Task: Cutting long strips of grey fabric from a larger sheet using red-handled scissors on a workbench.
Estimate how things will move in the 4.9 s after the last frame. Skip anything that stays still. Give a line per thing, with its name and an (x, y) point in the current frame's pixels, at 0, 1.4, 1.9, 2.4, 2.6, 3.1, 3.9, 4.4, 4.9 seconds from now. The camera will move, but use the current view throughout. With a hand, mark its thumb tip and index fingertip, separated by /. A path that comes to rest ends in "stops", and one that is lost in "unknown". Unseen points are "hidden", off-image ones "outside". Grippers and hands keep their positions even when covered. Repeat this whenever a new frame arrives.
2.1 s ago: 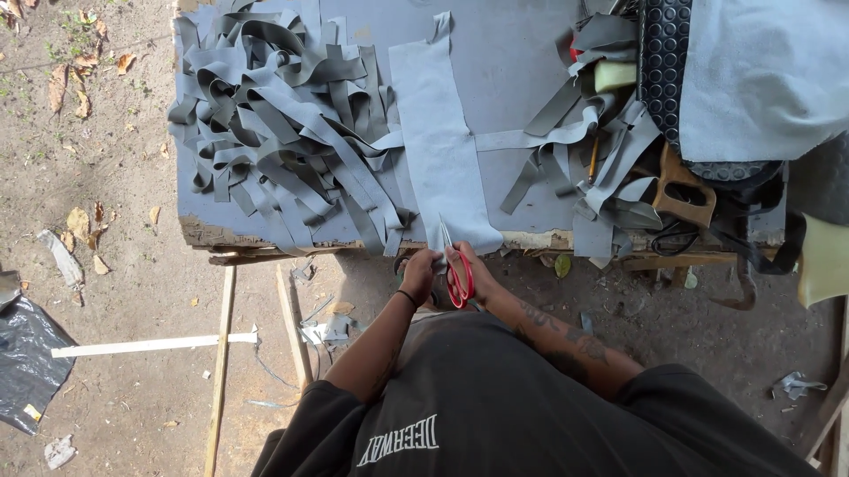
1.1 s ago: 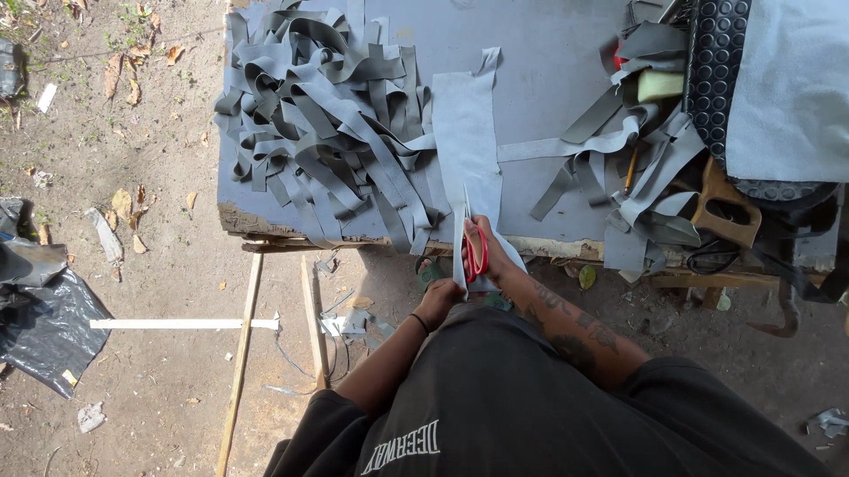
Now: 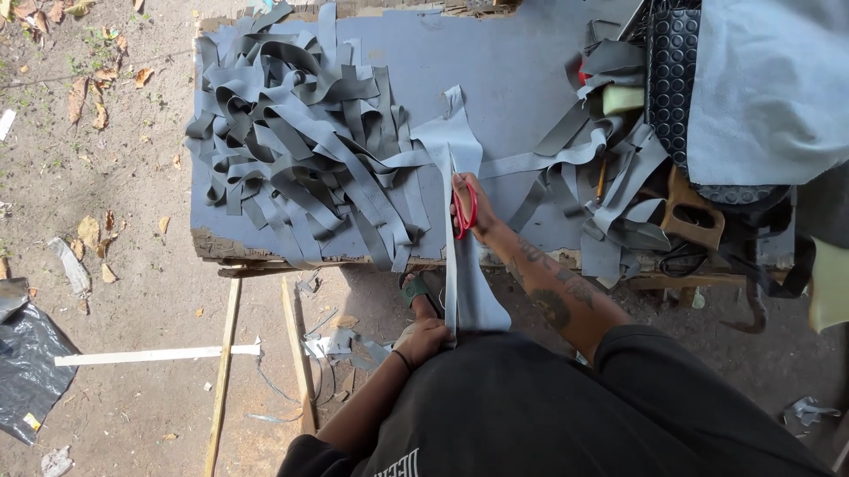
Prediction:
red-handled scissors: (462, 199) (473, 129) (496, 262) (536, 227) (520, 208) (506, 182) (511, 199) (441, 219) (471, 219)
grey fabric sheet: (467, 245) (471, 219) (474, 199) (484, 175) (475, 156) (447, 162) (428, 93) (418, 57) (426, 65)
long grey fabric strip: (450, 258) (457, 226) (432, 271) (325, 145) (312, 143) stops
left hand: (457, 330)/(455, 336) (459, 348)/(458, 350) (434, 281)/(444, 283) (321, 125)/(307, 121) (406, 141)/(395, 112) (426, 186)/(435, 177) outside (429, 122)/(429, 120) (444, 163)/(445, 171)
right hand: (453, 175)/(449, 185) (467, 104)/(463, 111) (486, 298)/(483, 242) (510, 240)/(524, 206) (495, 221)/(512, 187) (492, 175)/(509, 169) (499, 189)/(515, 182) (434, 202)/(428, 208) (458, 199)/(452, 200)

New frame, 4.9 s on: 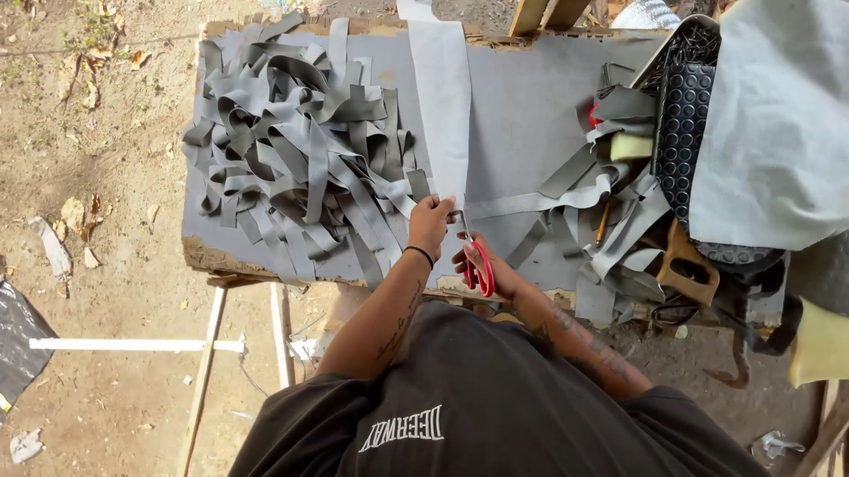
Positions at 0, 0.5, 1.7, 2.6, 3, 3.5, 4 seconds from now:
red-handled scissors: (475, 258) (483, 262) (470, 244) (473, 243) (476, 257) (472, 242) (468, 219)
grey fabric sheet: (442, 99) (452, 108) (447, 125) (452, 122) (454, 130) (448, 142) (450, 148)
long grey fabric strip: hidden hidden (450, 245) (447, 250) (455, 263) (451, 237) (454, 248)
left hand: (451, 198)/(452, 206) (457, 214)/(463, 217) (456, 274)/(454, 280) (442, 213)/(432, 206) (461, 227)/(466, 225) (459, 255)/(455, 264) (455, 272)/(457, 281)
right hand: (464, 240)/(456, 235) (471, 235)/(463, 252) (463, 221)/(457, 229) (465, 221)/(460, 230) (468, 235)/(462, 244) (466, 219)/(460, 225) (461, 197)/(456, 205)

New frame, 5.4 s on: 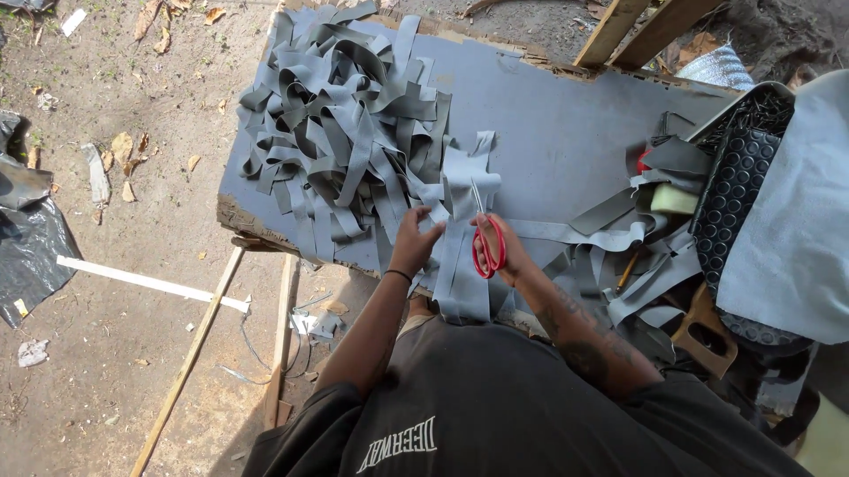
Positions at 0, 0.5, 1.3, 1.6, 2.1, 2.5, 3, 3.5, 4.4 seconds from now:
red-handled scissors: (486, 236) (488, 268) (499, 246) (509, 235) (512, 245) (536, 216) (586, 165) outside (522, 262)
grey fabric sheet: (471, 212) (476, 216) (495, 227) (502, 257) (497, 258) (485, 244) (512, 218) (491, 64) (474, 124)
long grey fabric strip: (448, 258) (460, 275) (472, 252) (484, 249) (473, 251) (425, 217) (424, 206) stops
left hand: (447, 226)/(433, 214) (470, 231)/(469, 231) (471, 266)/(472, 274) (475, 279)/(468, 287) (469, 244)/(475, 246) (411, 122)/(408, 133) (488, 287)/(498, 272) (467, 190)/(463, 189) (475, 214)/(465, 214)
right hand: (480, 212)/(472, 223) (481, 248)/(472, 254) (497, 225)/(484, 231) (511, 215)/(498, 218) (491, 263)/(512, 221) (506, 227)/(523, 193) (546, 170)/(577, 138) outside (509, 247)/(513, 245)

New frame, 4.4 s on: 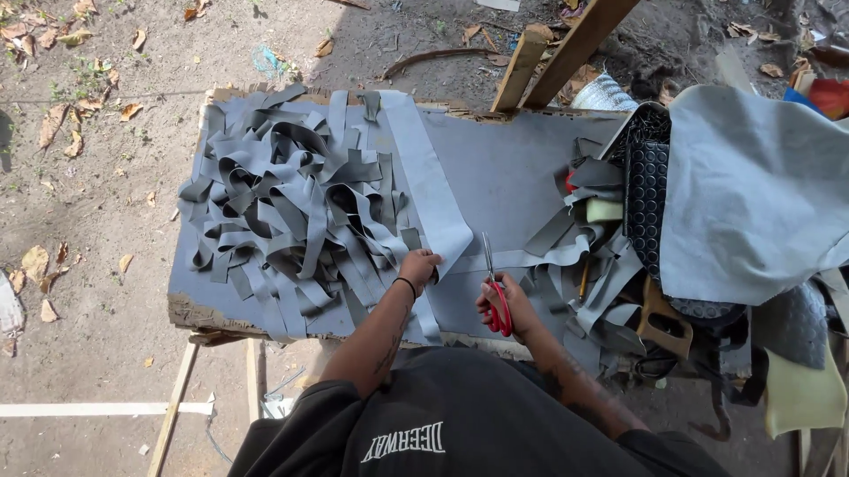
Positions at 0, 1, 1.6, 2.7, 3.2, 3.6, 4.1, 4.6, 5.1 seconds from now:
red-handled scissors: (496, 294) (513, 323) (471, 306) (459, 322) (463, 289) (462, 259) (461, 263) (464, 310) (466, 310)
grey fabric sheet: (424, 179) hidden (433, 171) (437, 190) (441, 189) (447, 195) (445, 205) (444, 216) (442, 229)
long grey fabric strip: hidden hidden hidden hidden (445, 284) (448, 292) (442, 307) (429, 306) (432, 320)
right hand: (481, 283)/(484, 280) (503, 312)/(504, 307) (462, 294)/(454, 292) (450, 298)/(450, 301) (459, 264)/(456, 271) (455, 235)/(452, 243) (454, 240)/(453, 249) (456, 287)/(450, 293) (456, 285)/(450, 292)

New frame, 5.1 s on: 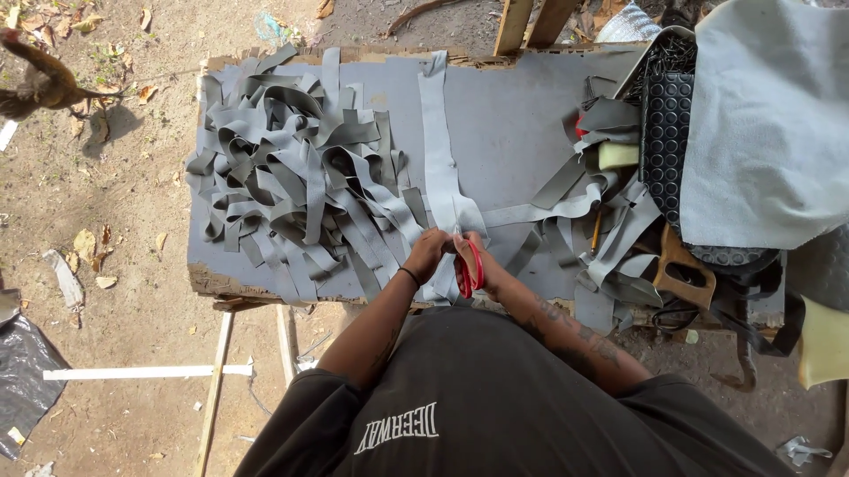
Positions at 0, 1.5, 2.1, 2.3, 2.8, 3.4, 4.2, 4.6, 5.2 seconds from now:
red-handled scissors: (468, 258) (460, 264) (467, 263) (467, 261) (469, 251) (470, 233) (471, 245) (475, 238) (476, 228)
grey fabric sheet: (443, 179) (441, 202) (450, 213) (446, 212) (452, 212) (461, 230) (455, 238) (456, 237) (457, 249)
long grey fabric strip: (438, 272) (427, 269) (438, 272) (441, 265) (448, 252) (450, 251) (436, 260) stops
left hand: (450, 237)/(447, 244) (435, 220)/(426, 212) (450, 242)/(457, 240) (447, 249)/(454, 250) (450, 272)/(460, 275) (450, 292)/(461, 295) (449, 200)/(446, 207) (449, 212)/(457, 206) (448, 232)/(454, 232)
right hand: (455, 233)/(452, 241) (450, 239)/(447, 247) (457, 238)/(454, 245) (458, 237)/(455, 245) (461, 226)/(456, 234) (465, 210)/(459, 217) (461, 228)/(455, 228) (463, 215)/(455, 216) (472, 207)/(459, 210)

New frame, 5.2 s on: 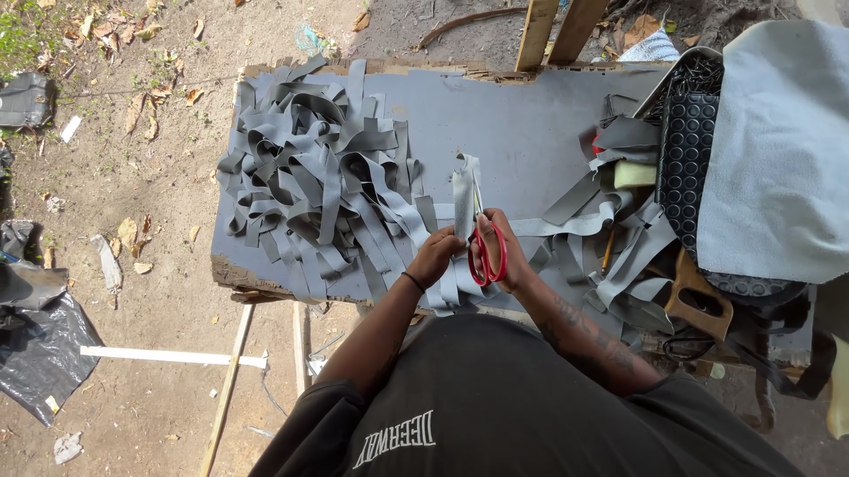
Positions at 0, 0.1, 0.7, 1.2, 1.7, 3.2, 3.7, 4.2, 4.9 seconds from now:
red-handled scissors: (486, 238) (486, 240) (507, 219) (532, 212) (519, 266) (544, 234) stops
grey fabric sheet: (470, 258) (469, 260) (468, 273) (469, 273) (465, 258) (465, 258) (465, 258) (452, 251) (492, 246)
long grey fabric strip: (448, 272) (448, 273) (450, 272) (449, 266) (442, 252) (356, 204) (309, 178) (277, 160) (320, 164)
left hand: (460, 241)/(465, 241) (461, 243)/(468, 244) (466, 246)/(477, 246) (459, 241)/(471, 231) (463, 189)/(464, 190) (292, 108)/(303, 105) unknown
right hand: (483, 218)/(471, 220) (484, 216)/(472, 218) (509, 197)/(497, 198) (540, 195)/(529, 191) (515, 253)/(498, 243) (525, 256)/(527, 234) (500, 237)/(499, 238) (449, 245)/(461, 223) (426, 207)/(445, 193)

